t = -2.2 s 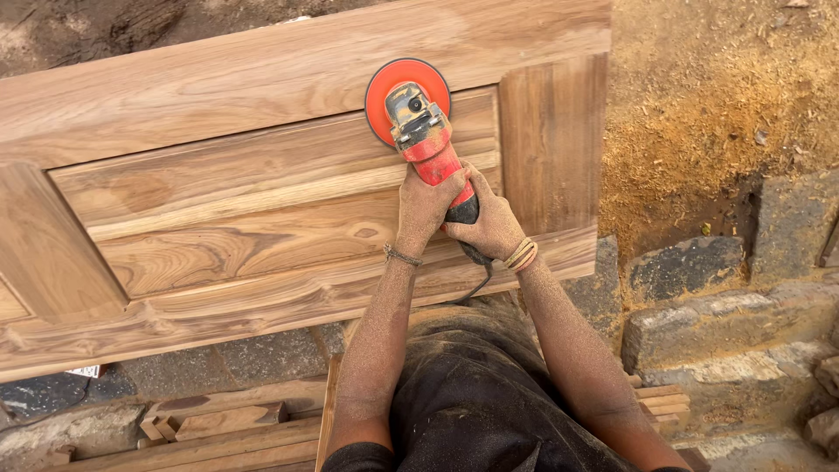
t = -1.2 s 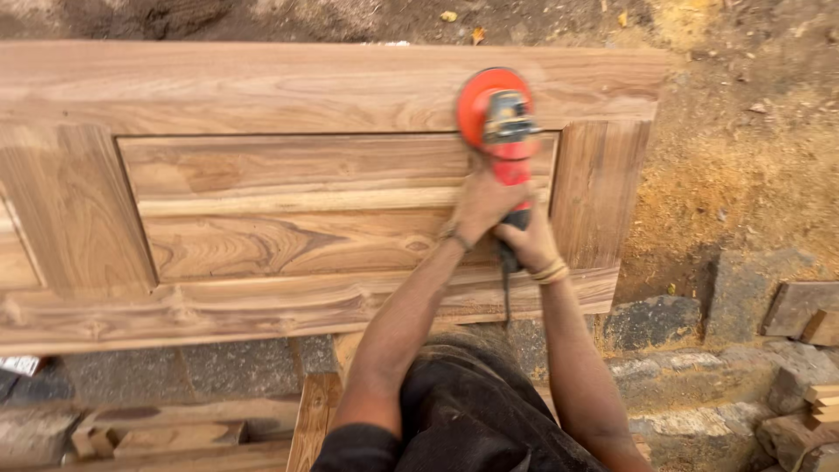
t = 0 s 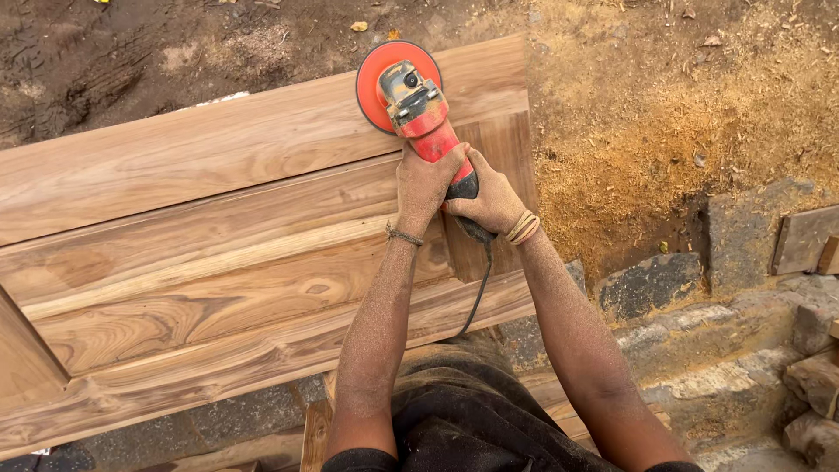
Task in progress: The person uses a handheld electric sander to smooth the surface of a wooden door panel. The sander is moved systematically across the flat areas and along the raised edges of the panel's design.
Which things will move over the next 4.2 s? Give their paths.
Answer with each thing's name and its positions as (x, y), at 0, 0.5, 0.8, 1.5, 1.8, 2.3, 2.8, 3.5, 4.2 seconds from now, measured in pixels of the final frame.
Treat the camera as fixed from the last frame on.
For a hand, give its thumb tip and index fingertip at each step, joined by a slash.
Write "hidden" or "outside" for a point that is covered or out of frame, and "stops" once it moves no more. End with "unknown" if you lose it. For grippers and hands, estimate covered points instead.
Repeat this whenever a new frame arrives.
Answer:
red electric disc sander: (422, 118) (499, 112) (544, 113) (513, 118) (403, 140) (418, 147) (607, 124) (542, 133) (387, 181)
left hand: (465, 143)/(426, 132) (537, 146)/(494, 131) (573, 154)/(519, 142) (541, 161)/(491, 143) (437, 181)/(415, 162) (458, 180)/(429, 164) (633, 167)/(589, 147) (574, 175)/(521, 159) (424, 218)/(402, 197)
right hand: (445, 203)/(462, 145) (505, 204)/(521, 152) (533, 200)/(546, 162) (499, 204)/(515, 165) (419, 230)/(437, 179) (446, 232)/(460, 175) (582, 205)/(598, 168) (535, 220)/(551, 176) (412, 266)/(433, 211)

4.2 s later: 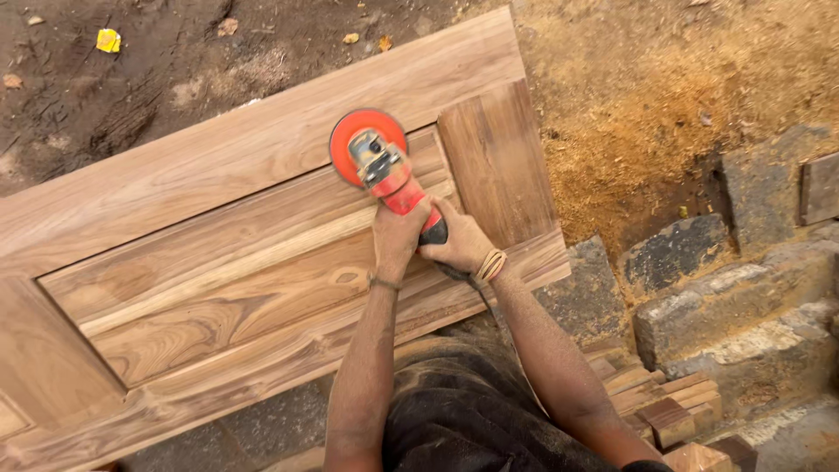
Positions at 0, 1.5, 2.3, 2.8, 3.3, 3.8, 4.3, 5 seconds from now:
red electric disc sander: (387, 174) (517, 295) (483, 162) (516, 218) (532, 276) (492, 159) (502, 217) (524, 296)
left hand: (426, 200)/(403, 189) (520, 342)/(490, 299) (505, 205)/(479, 182) (529, 265)/(498, 233) (537, 320)/(510, 279) (505, 206)/(482, 180) (509, 262)/(487, 230) (523, 339)/(504, 300)
right hand: (424, 251)/(434, 197) (475, 352)/(499, 327) (465, 240)/(492, 211) (479, 289)/(507, 260) (487, 329)/(516, 307) (463, 241)/(513, 199) (465, 287)/(508, 258) (474, 345)/(503, 325)

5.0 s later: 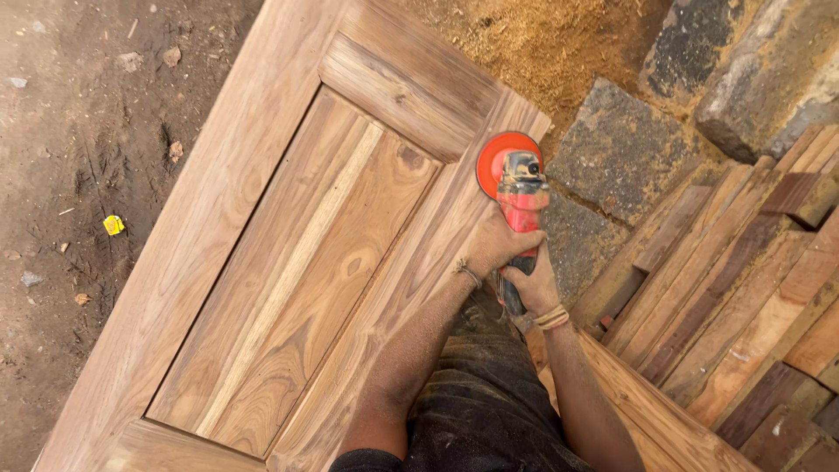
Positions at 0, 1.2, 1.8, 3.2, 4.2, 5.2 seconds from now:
red electric disc sander: (522, 195) (427, 96) (450, 119) (388, 81) (533, 163) (446, 58)
left hand: (543, 235)/(511, 212) (462, 129)/(426, 127) (482, 153)/(445, 146) (427, 107)/(402, 106) (559, 201)/(511, 183) (479, 89)/(453, 81)
right hand: (502, 270)/(523, 235) (439, 181)/(465, 126) (459, 203)/(488, 151) (419, 168)/(436, 104) (520, 238)/(539, 204) (461, 147)/(482, 98)

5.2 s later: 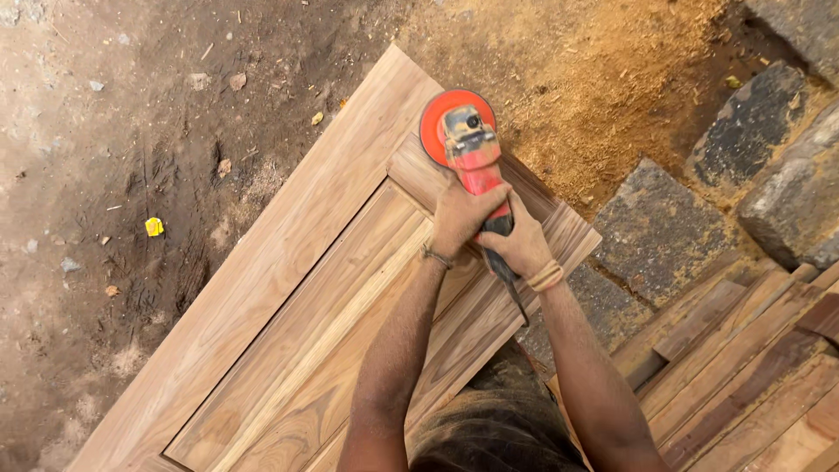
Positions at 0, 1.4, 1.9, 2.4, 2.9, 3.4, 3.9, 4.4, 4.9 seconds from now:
red electric disc sander: (473, 155) (558, 240) (403, 134) (532, 227) (445, 333) (406, 341) (429, 174) (431, 159) (493, 215)
left hand: (503, 192)/(478, 174) (582, 276)/(541, 246) (443, 166)/(419, 156) (566, 265)/(523, 244) (481, 365)/(450, 344) (449, 381)/(415, 349) (471, 210)/(448, 201) (471, 191)/(439, 184) (527, 253)/(482, 227)
right hand: (482, 241)/(505, 191) (537, 308)/(558, 273) (434, 225)/(451, 157) (531, 305)/(547, 260) (470, 408)/(478, 346) (444, 415)/(442, 350) (450, 261)/(464, 191) (454, 242)/(470, 175) (495, 295)/(518, 236)

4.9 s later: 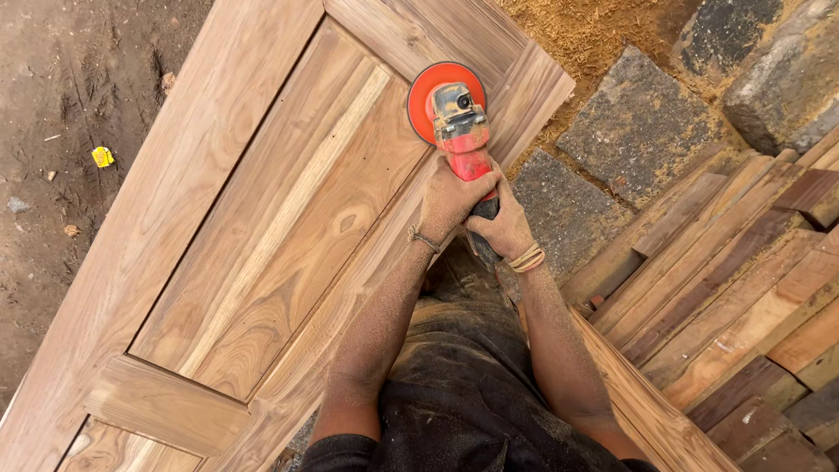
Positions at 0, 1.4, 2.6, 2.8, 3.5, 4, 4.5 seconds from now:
red electric disc sander: (461, 135) (357, 371) (289, 424) (287, 422) (311, 395) (350, 340) (380, 280)
left hand: (497, 175)/(451, 153) (403, 387)/(377, 369) (323, 426)/(321, 412) (317, 424)/(320, 412) (342, 393)/(339, 381) (389, 337)/(374, 332) (429, 279)/(406, 280)
right hand: (464, 220)/(488, 158) (416, 427)/(397, 363) (351, 471)/(321, 424) (345, 470)/(317, 420) (376, 430)/(336, 383) (419, 375)/(385, 321) (449, 329)/(418, 271)

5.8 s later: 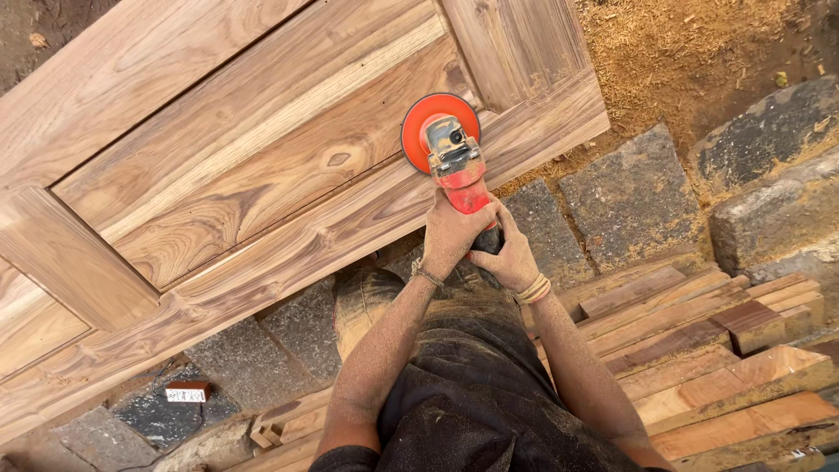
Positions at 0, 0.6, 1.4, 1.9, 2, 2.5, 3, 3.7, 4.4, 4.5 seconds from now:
red electric disc sander: (456, 165) (439, 181) (311, 266) (184, 342) (186, 341) (293, 282) (387, 219) (464, 162) (195, 287) (201, 280)
left hand: (496, 208)/(455, 187) (478, 222)/(437, 206) (341, 303)/(322, 287) (227, 346)/(223, 336) (229, 345)/(226, 337) (328, 304)/(317, 290) (428, 248)/(402, 232) (501, 209)/(466, 189) (226, 298)/(231, 291) (230, 295)/(221, 286)
right hand: (464, 254)/(488, 195) (449, 270)/(473, 210) (329, 346)/(345, 292) (237, 391)/(222, 338) (238, 391)/(221, 341) (337, 344)/(336, 292) (427, 291)/(431, 237) (480, 254)/(494, 215) (254, 337)/(243, 288) (255, 336)/(244, 286)

